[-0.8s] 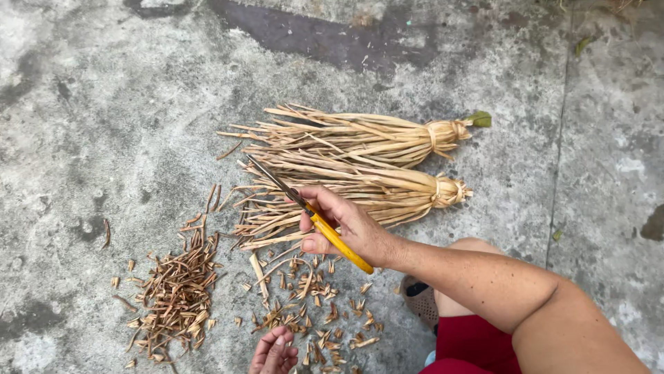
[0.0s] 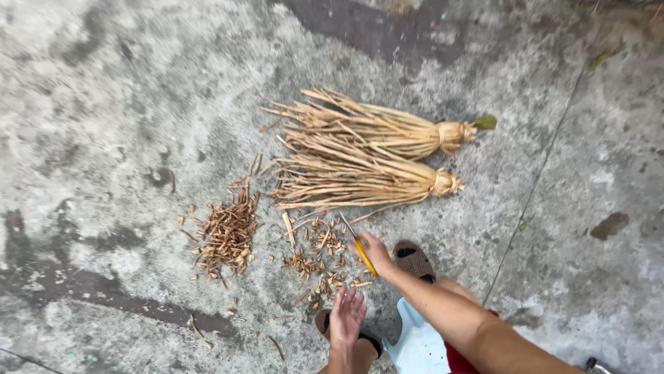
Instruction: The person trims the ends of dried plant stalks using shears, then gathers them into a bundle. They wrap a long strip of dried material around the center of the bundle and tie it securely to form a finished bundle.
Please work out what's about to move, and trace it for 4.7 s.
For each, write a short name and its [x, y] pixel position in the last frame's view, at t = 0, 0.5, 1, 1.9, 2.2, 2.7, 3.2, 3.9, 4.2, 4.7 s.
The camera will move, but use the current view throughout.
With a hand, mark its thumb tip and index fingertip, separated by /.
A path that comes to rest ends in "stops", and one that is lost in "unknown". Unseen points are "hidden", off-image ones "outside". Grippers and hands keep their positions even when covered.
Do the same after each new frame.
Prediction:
yellow-handled scissors: [358, 245] [498, 240] outside outside outside outside outside outside outside outside
left hand: [332, 283]/[342, 272] [293, 372]/[300, 342] outside outside outside outside outside outside outside outside
right hand: [337, 243]/[346, 228] [471, 244]/[478, 209] outside outside outside outside outside outside outside outside

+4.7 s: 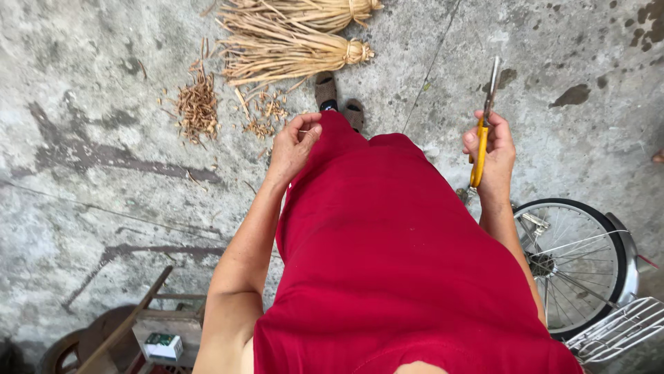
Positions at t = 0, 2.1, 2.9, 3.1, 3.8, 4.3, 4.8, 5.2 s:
yellow-handled scissors: [483, 125] outside [432, 40] [460, 35] [491, 32] [527, 146] [567, 258] [609, 361]
tied bundle of dried stalks: [293, 56] [299, 35] [359, 45] [365, 3] outside [614, 72] outside [623, 301]
tied bundle of dried stalks: [306, 12] [315, 1] [394, 12] outside outside [619, 123] [652, 251] [634, 355]
left hand: [320, 128]/[320, 116] [309, 4]/[300, 44] [371, 48]/[388, 49] [382, 31]/[396, 34] outside [586, 82]/[570, 106] [637, 191]/[621, 201] outside
right hand: [465, 131]/[479, 113] [319, 7]/outside [409, 36]/[412, 25] [443, 37]/[452, 9] [484, 24]/[505, 18] [526, 133]/[546, 146] [577, 245]/[588, 264] [632, 352]/[626, 367]

